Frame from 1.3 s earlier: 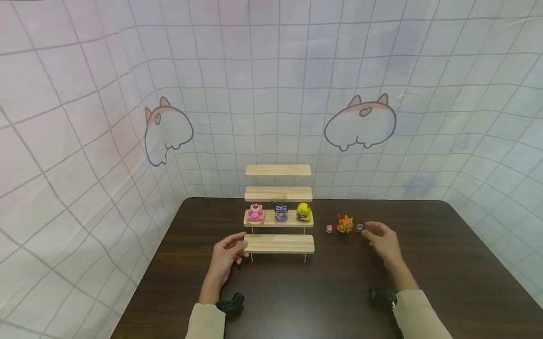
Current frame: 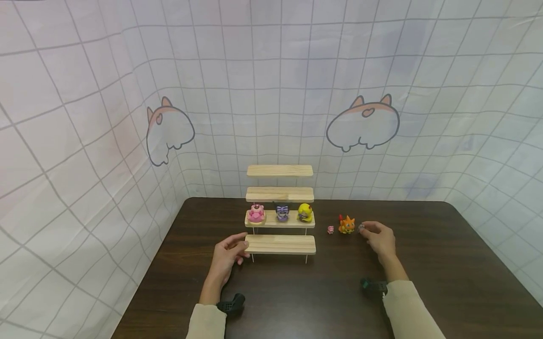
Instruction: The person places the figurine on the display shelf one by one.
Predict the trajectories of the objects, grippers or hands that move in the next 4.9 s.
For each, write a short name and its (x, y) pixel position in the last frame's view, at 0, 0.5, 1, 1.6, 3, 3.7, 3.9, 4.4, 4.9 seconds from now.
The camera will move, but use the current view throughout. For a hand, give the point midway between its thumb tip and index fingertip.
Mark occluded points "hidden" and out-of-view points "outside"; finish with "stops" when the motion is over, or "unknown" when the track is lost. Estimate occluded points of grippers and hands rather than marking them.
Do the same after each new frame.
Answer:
tiny gray figurine: (361, 228) (362, 229) (364, 231) (364, 227) (326, 216) (290, 233) (278, 237) (263, 236) (259, 237)
right hand: (357, 224) (358, 224) (361, 225) (361, 221) (323, 212) (287, 230) (276, 234) (262, 234) (257, 236)

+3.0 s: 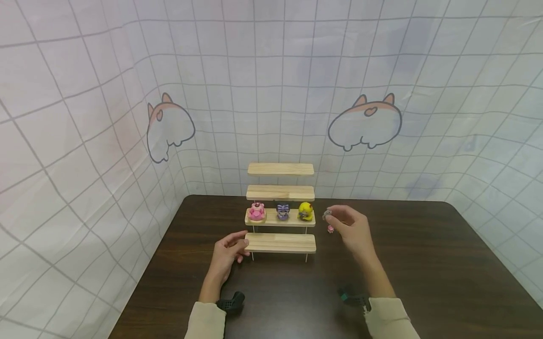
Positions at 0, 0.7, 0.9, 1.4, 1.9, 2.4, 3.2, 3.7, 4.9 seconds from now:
tiny gray figurine: (327, 215) (291, 231) (278, 236) (263, 235) (259, 236) stops
right hand: (324, 211) (288, 229) (277, 233) (262, 232) (257, 234) (257, 234) (262, 235) (277, 239) (344, 214)

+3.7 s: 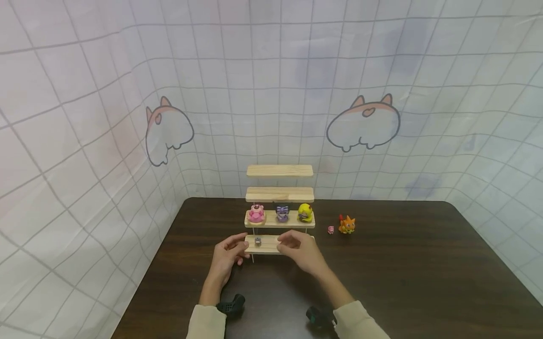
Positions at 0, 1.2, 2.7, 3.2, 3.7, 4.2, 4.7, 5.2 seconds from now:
orange spiky figurine: (347, 225) (347, 225) (347, 226) (347, 226) (350, 224) (349, 221) (345, 217) (341, 212)
right hand: (277, 241) (344, 215) (344, 224) (345, 222) (346, 220) (346, 217) (342, 213) (338, 208)

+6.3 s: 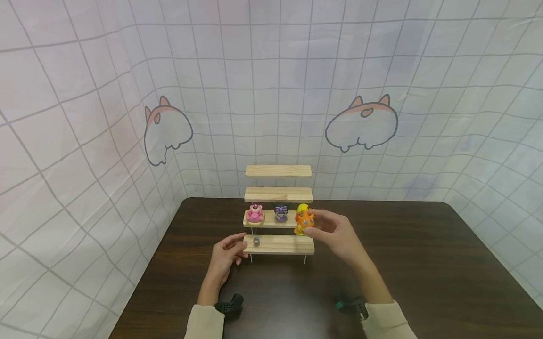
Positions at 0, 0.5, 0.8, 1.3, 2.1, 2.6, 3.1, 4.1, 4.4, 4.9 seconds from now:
orange spiky figurine: (305, 220) (291, 231) (284, 237) (281, 239) stops
right hand: (302, 220) (288, 229) (283, 234) (279, 236) (277, 235) (277, 234) (277, 235) (322, 216) (331, 213) (331, 222)

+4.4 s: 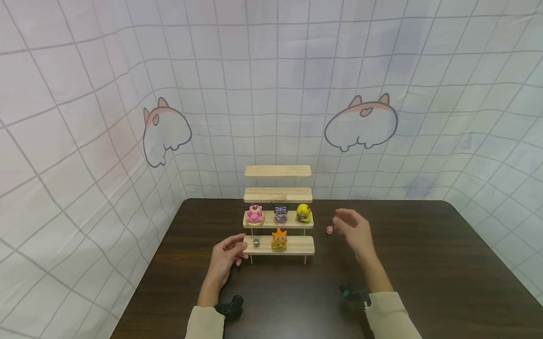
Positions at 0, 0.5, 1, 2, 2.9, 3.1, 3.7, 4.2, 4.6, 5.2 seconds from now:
tiny pink figurine: (329, 230) (329, 230) (329, 229) (329, 230) (331, 233) (331, 236) (332, 237) (328, 229) (323, 226) (311, 230)
right hand: (331, 213) (331, 222) (328, 223) (326, 225) (326, 229) (327, 232) (328, 232) (324, 224) (319, 222) (308, 227)

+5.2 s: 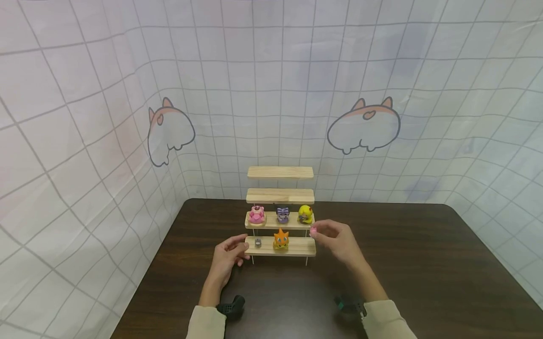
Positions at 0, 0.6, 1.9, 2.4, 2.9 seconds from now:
tiny pink figurine: (313, 232) (306, 240) stops
right hand: (309, 229) (301, 236) (301, 238) (301, 238) (307, 234)

